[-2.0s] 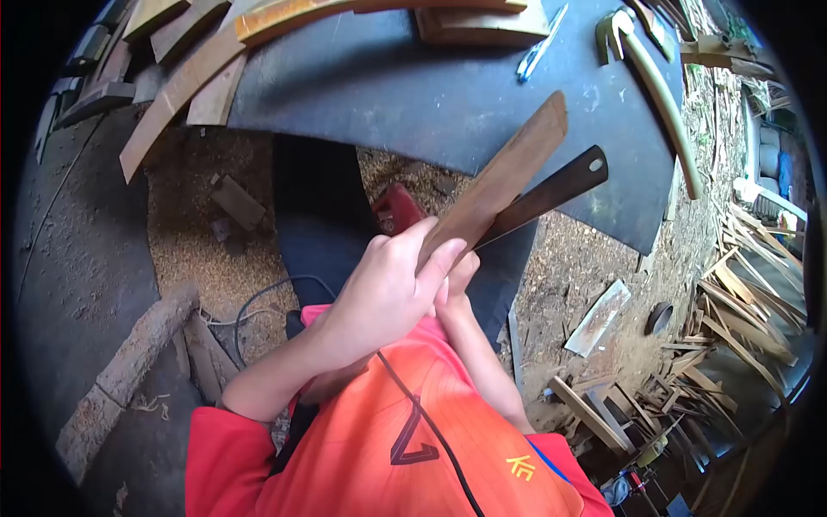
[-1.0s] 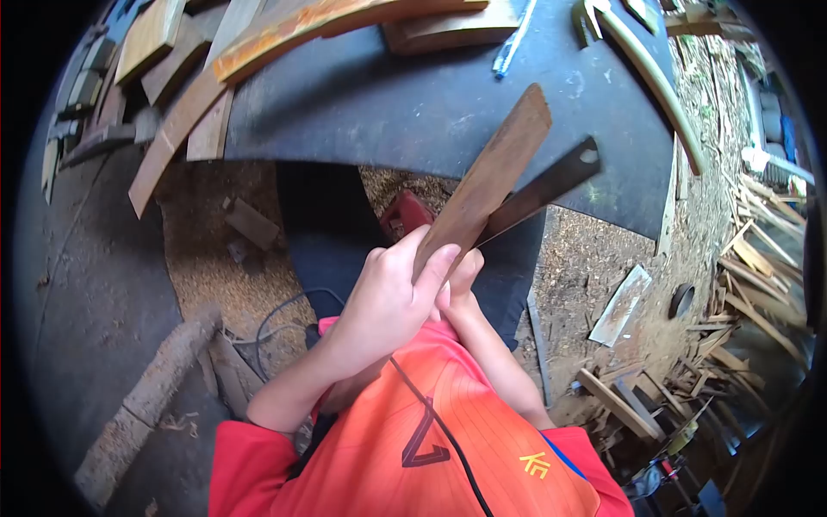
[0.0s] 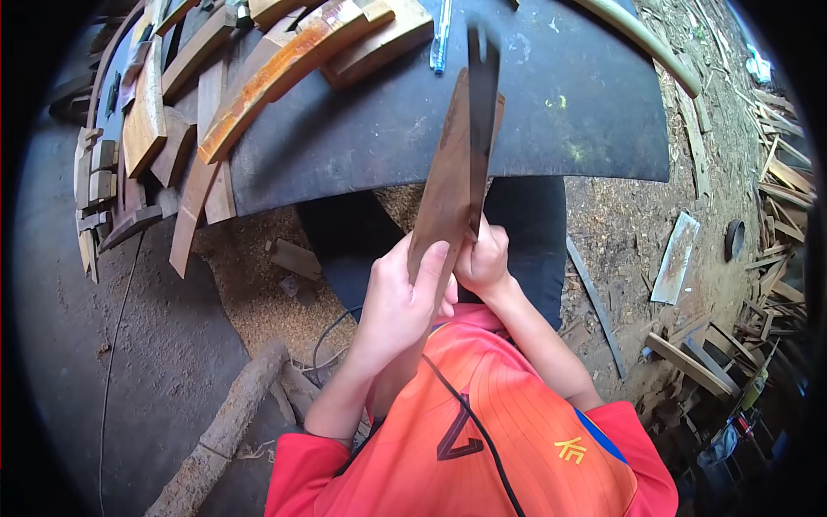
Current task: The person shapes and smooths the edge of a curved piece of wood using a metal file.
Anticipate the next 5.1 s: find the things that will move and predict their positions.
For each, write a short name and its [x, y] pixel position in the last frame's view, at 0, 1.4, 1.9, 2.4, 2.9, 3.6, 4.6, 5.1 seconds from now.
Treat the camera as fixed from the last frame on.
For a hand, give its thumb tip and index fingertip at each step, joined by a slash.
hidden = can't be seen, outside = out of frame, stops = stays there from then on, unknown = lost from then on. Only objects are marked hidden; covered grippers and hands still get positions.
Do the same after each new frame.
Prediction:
curved brown wooden slat: [441, 222] [416, 223] [417, 228] [432, 228] [439, 230] [448, 229] stops
long dark metal file blade: [481, 136] [475, 161] [507, 152] [531, 146] [497, 153] [524, 131] [512, 125] [507, 123]
left hand: [443, 241]/[451, 252] [422, 236]/[433, 244] [419, 239]/[438, 244] [433, 242]/[450, 248] [440, 248]/[451, 251] [448, 244]/[460, 250] stops
right hand: [460, 227]/[453, 215] [449, 236]/[442, 228] [453, 233]/[446, 206] [468, 235]/[464, 220] [491, 266]/[486, 277] [495, 250]/[487, 261] [489, 246]/[483, 255] [483, 241]/[478, 248]

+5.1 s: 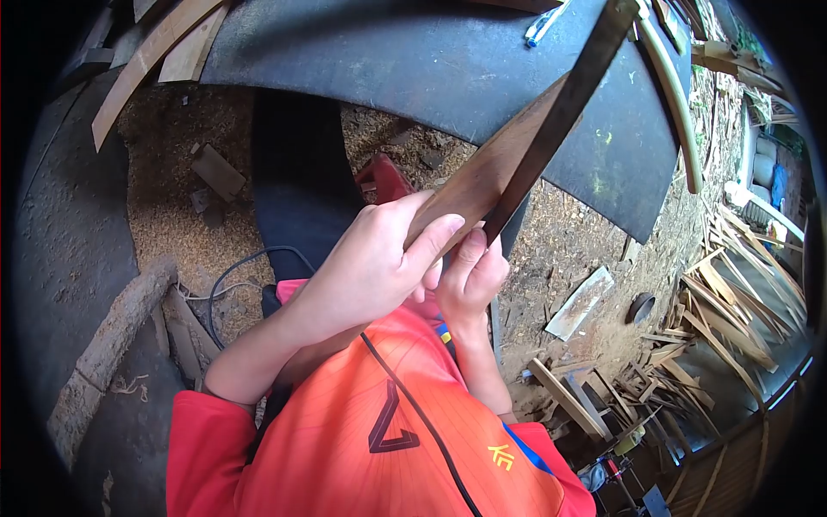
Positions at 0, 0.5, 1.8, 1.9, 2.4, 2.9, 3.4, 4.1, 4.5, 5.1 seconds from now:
curved brown wooden slat: [456, 203] [462, 206] [454, 202] [455, 205] [459, 212] [451, 193] [445, 189] [456, 199] [457, 203] [460, 205]
long dark metal file blade: [554, 128] [544, 168] [544, 139] [528, 168] [553, 162] [525, 141] [541, 114] [530, 168] [578, 155] [526, 182]
left hand: [455, 221]/[456, 228] [458, 223]/[457, 219] [453, 224]/[452, 218] [453, 227]/[452, 226] [457, 230]/[455, 226] [452, 211]/[448, 214] stops
right hand: [472, 227]/[460, 231] [455, 227]/[448, 220] [453, 227]/[442, 222] [443, 232]/[435, 229] [454, 220]/[448, 208] [445, 221]/[438, 222] [450, 202]/[443, 203] [448, 213]/[445, 203] [426, 214]/[440, 191] [435, 208]/[457, 182]

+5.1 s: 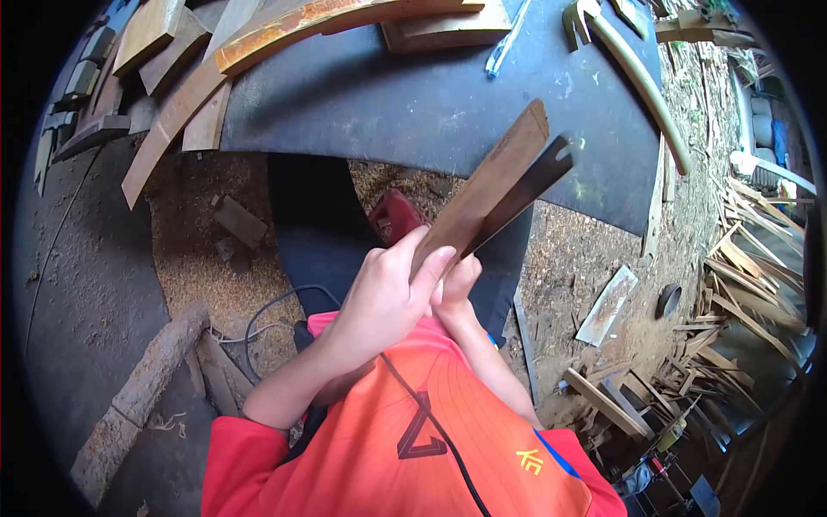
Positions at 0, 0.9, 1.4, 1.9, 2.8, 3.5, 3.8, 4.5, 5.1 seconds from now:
long dark metal file blade: [516, 199] [547, 168] [571, 181] [585, 198] [554, 205] [587, 176] [594, 183] [547, 180] [593, 200]
left hand: [444, 250]/[445, 238] [442, 234]/[443, 241] [447, 241]/[448, 245] [449, 245]/[451, 249] [446, 249]/[449, 246] [442, 237]/[448, 237] [443, 239]/[447, 244] [440, 237]/[443, 234] [444, 257]/[444, 255]
right hand: [438, 236]/[454, 210] [436, 232]/[438, 220] [434, 226]/[443, 205] [438, 225]/[442, 209] [454, 231]/[444, 225] [462, 221]/[439, 218] [464, 227]/[440, 226] [438, 220]/[437, 211] [460, 233]/[446, 232]

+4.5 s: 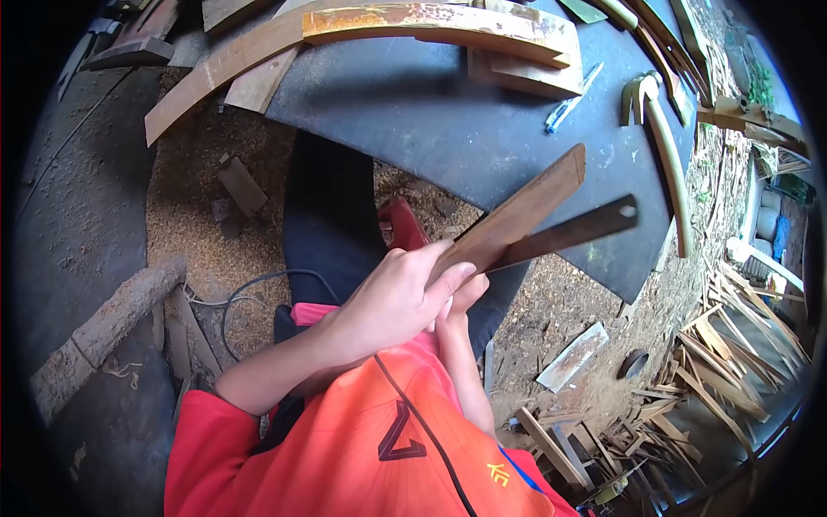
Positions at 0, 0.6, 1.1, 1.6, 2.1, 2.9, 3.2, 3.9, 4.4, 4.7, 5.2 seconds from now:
curved brown wooden slat: [474, 248] [476, 266] [472, 249] [472, 245] [471, 240] [476, 240] [474, 241] [477, 244] [476, 252] stops
long dark metal file blade: [563, 235] [598, 263] [558, 223] [550, 224] [535, 208] [521, 200] [508, 198] [604, 232] [545, 189] [539, 186] [548, 198]
left hand: [464, 268]/[463, 265] [460, 287]/[458, 284] [466, 267]/[464, 261] [466, 262]/[466, 258] [468, 253]/[470, 273] [479, 253]/[464, 276] [476, 254]/[464, 277] [480, 256]/[466, 279] [486, 268]/[477, 282] [487, 267]/[476, 282] [484, 266]/[469, 279]
right hand: [453, 246]/[453, 237] [467, 262]/[454, 257] [456, 255]/[460, 242] [459, 255]/[460, 242] [470, 273]/[461, 275] [480, 288]/[470, 313] [491, 287]/[484, 295] [524, 298]/[499, 294] [493, 285]/[483, 281] [487, 278]/[479, 277] [478, 273]/[470, 274]

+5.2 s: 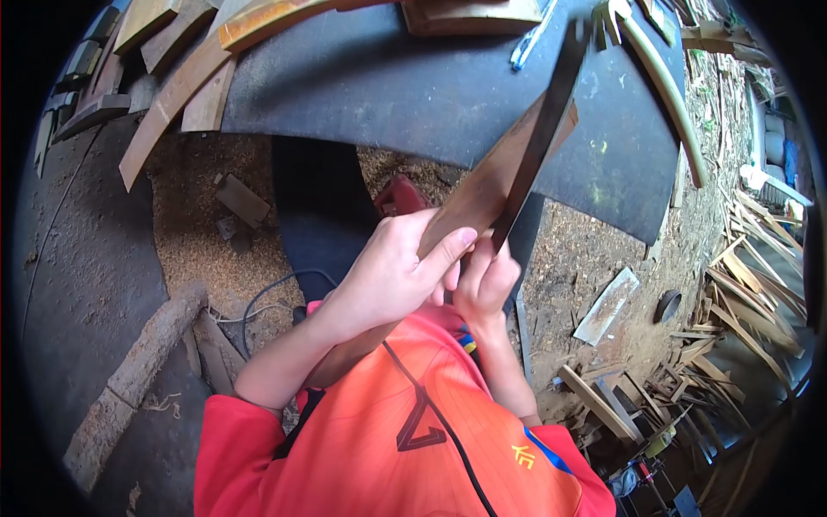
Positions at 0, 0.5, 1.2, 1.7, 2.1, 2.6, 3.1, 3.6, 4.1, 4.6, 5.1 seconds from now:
long dark metal file blade: [538, 142] [537, 172] [552, 156] [542, 133] [512, 153] [531, 148] [511, 164] [533, 164] [514, 155] [547, 133] [554, 128]
left hand: [473, 228]/[464, 246] [473, 232]/[463, 248] [472, 235]/[463, 251] [471, 230]/[464, 243] [468, 230]/[462, 244] [470, 238]/[464, 251] [463, 228]/[458, 243] [468, 239]/[461, 250] [458, 225]/[454, 238] [466, 245]/[460, 257] [467, 243]/[462, 257]
right hand: [478, 237]/[470, 240] [471, 231]/[466, 233] [475, 228]/[468, 229] [473, 224]/[467, 228] [471, 230]/[468, 231] [478, 225]/[473, 230] [463, 231]/[460, 234] [471, 231]/[465, 233] [463, 234]/[459, 238] [474, 230]/[469, 232] [478, 224]/[473, 220]

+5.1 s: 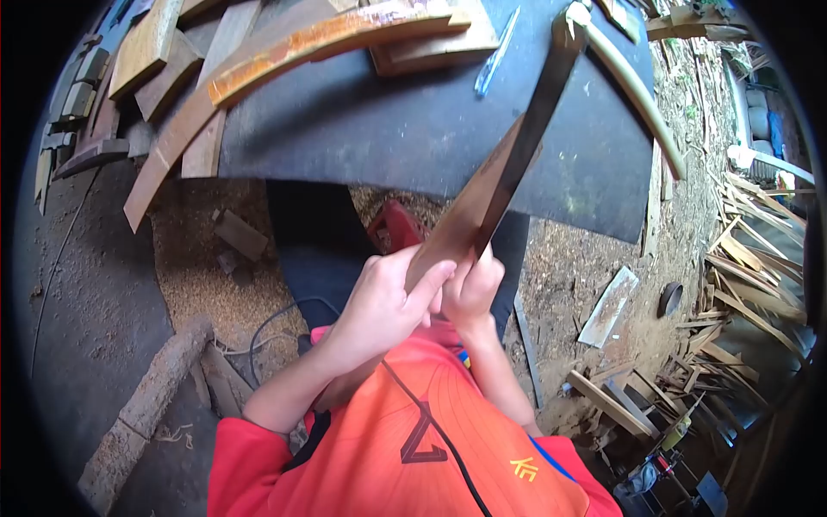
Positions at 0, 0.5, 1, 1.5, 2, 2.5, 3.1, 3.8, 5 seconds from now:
curved brown wooden slat: [445, 246] [448, 254] [438, 244] [435, 240] [439, 248] [444, 253] [446, 252] [428, 241] [443, 249]
long dark metal file blade: [523, 146] [524, 176] [487, 182] [467, 197] [514, 161] [529, 167] [522, 216] [499, 166] [523, 204]
left hand: [449, 264]/[446, 277] [453, 271]/[447, 285] [445, 267]/[441, 276] [443, 260]/[438, 271] [444, 270]/[442, 285] [447, 273]/[443, 285] [445, 272]/[443, 281] [437, 254]/[434, 265] [441, 268]/[436, 274]
right hand: [461, 245]/[456, 241] [453, 248]/[457, 238] [450, 248]/[447, 250] [443, 254]/[443, 254] [447, 250]/[451, 228] [453, 248]/[454, 245] [434, 253]/[450, 228] [447, 247]/[444, 253] [439, 248]/[447, 230]

